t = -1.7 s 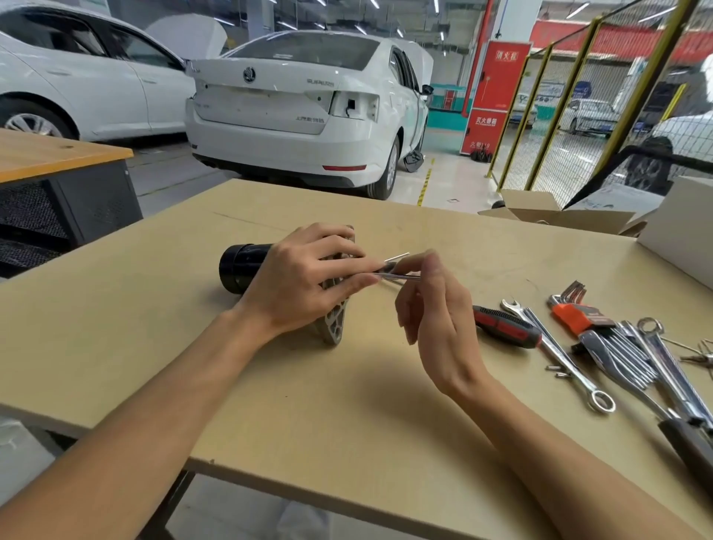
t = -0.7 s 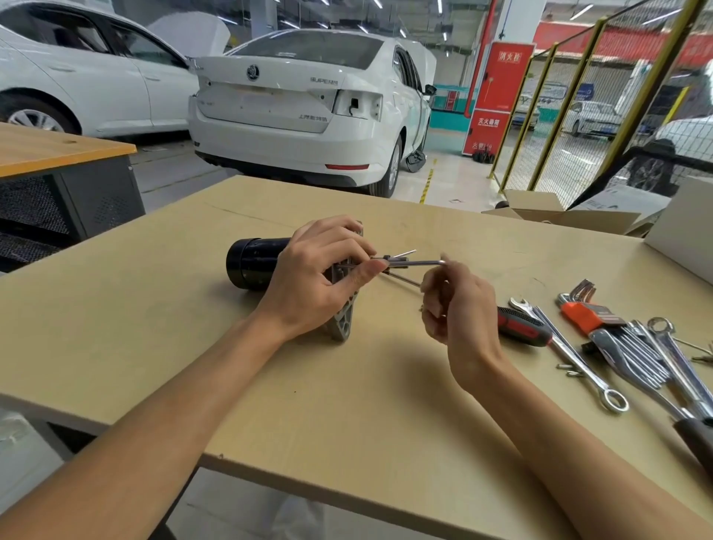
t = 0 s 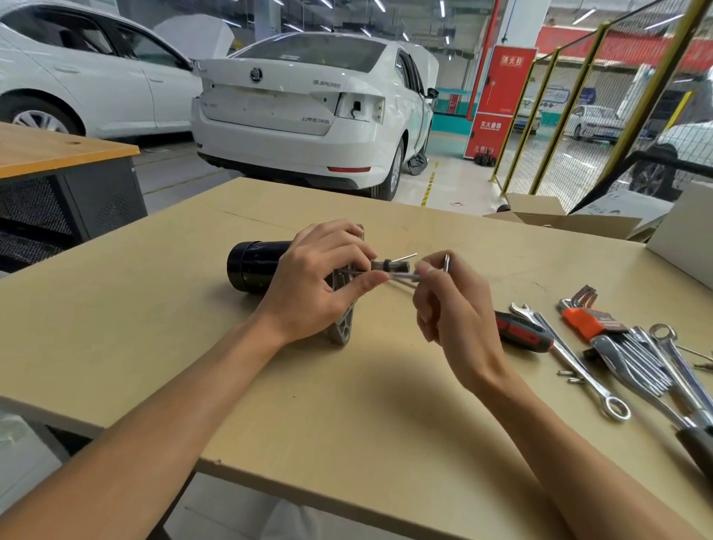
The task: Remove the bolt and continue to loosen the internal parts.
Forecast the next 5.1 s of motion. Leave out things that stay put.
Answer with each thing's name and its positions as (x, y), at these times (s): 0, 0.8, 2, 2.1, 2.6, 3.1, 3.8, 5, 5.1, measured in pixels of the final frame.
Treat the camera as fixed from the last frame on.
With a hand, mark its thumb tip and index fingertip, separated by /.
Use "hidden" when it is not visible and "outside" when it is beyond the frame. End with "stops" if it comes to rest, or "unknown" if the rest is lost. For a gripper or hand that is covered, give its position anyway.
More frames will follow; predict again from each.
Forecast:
silver L-shaped hex key: (405, 276) (407, 267) (403, 273) (404, 272) (403, 269) (406, 262) stops
left hand: (381, 269)/(363, 271) (379, 262)/(370, 268) (383, 268)/(361, 270) (382, 266)/(364, 269) (381, 265)/(363, 268) (380, 259)/(363, 268) (381, 261)/(359, 265) (377, 254)/(356, 265) (378, 256)/(357, 266)
right hand: (422, 264)/(421, 285) (432, 288)/(403, 293) (425, 254)/(440, 298) (428, 250)/(426, 300) (441, 250)/(434, 300) (436, 269)/(413, 286) (433, 259)/(429, 295) (440, 269)/(419, 283) (450, 261)/(432, 295)

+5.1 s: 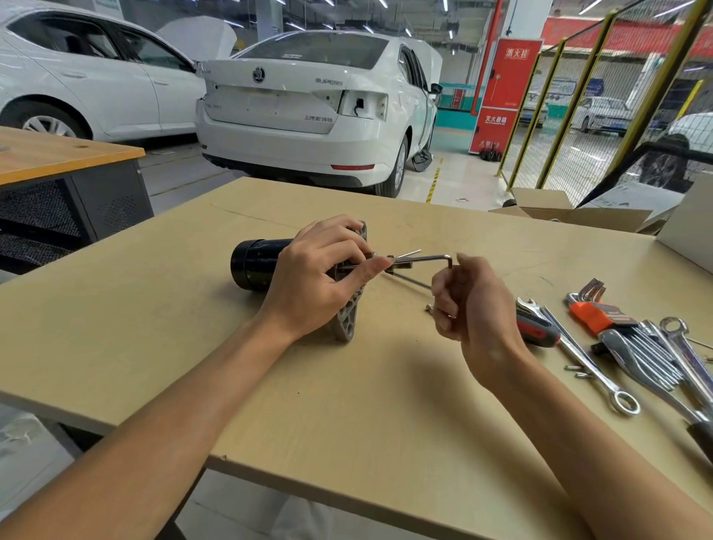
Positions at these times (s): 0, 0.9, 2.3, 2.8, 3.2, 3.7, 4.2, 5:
right hand: (454, 258)/(436, 292) (433, 249)/(444, 294) (444, 253)/(437, 290) (435, 250)/(442, 293) (435, 245)/(418, 277) (443, 272)/(415, 275) (451, 240)/(434, 296) (440, 271)/(417, 278)

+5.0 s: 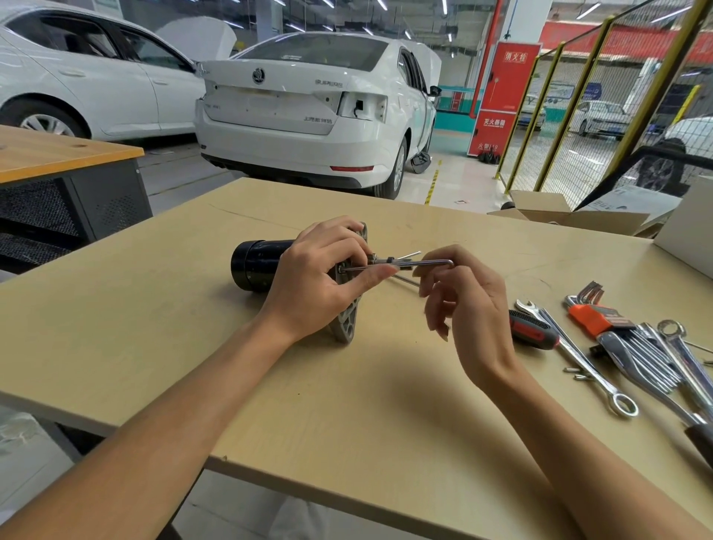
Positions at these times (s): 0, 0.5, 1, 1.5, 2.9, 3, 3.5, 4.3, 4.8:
right hand: (440, 273)/(417, 279) (452, 243)/(439, 291) (420, 254)/(420, 281) (444, 274)/(420, 270) (443, 275)/(412, 281) (444, 277)/(413, 273) (448, 242)/(444, 298) (437, 244)/(430, 301) (433, 274)/(420, 278)

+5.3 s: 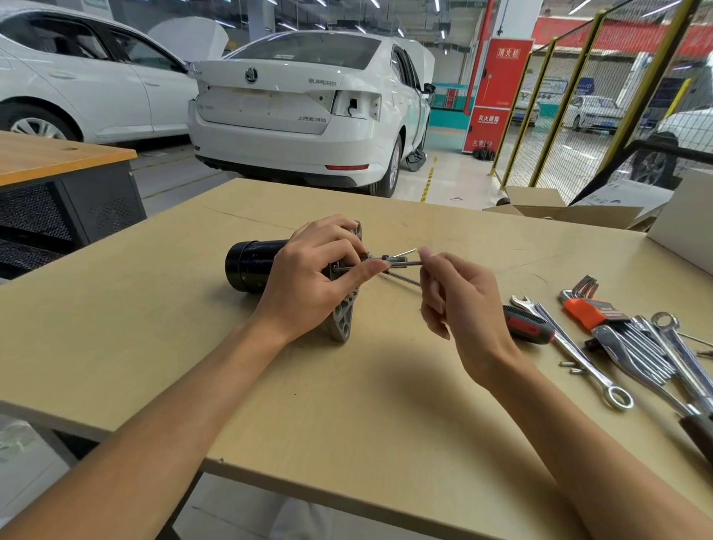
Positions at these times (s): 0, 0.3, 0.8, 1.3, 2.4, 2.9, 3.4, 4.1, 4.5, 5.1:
right hand: (420, 246)/(428, 290) (420, 251)/(418, 291) (441, 231)/(431, 294) (426, 257)/(440, 302) (432, 270)/(403, 276) (430, 253)/(418, 289) (432, 275)/(406, 296) (425, 257)/(414, 258) (441, 232)/(428, 294) (413, 296)/(386, 314)

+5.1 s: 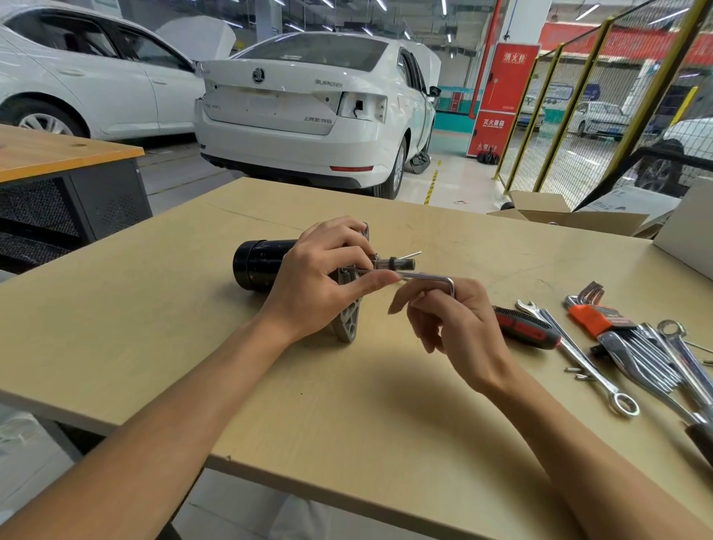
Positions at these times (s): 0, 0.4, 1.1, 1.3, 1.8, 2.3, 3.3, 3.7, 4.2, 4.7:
silver L-shaped hex key: (416, 276) (416, 284) (418, 284) (413, 271) (415, 264) stops
right hand: (421, 299)/(393, 316) (420, 302)/(395, 323) (426, 257)/(425, 319) (432, 267)/(424, 305) (440, 291)/(417, 298) (431, 281)/(405, 283) (444, 280)/(415, 294) (442, 268)/(424, 268) (446, 253)/(436, 287) (444, 283)/(420, 290)

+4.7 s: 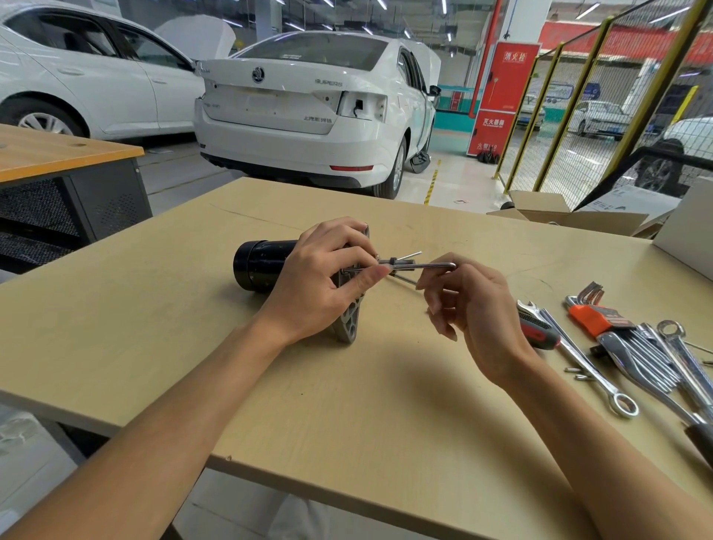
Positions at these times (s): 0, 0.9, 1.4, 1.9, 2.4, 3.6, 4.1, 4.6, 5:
right hand: (444, 284)/(420, 291) (446, 281)/(421, 285) (449, 248)/(430, 287) (444, 278)/(424, 276) (450, 248)/(430, 292) (445, 288)/(417, 296) (451, 255)/(425, 298) (446, 287)/(408, 284) (442, 256)/(420, 292)

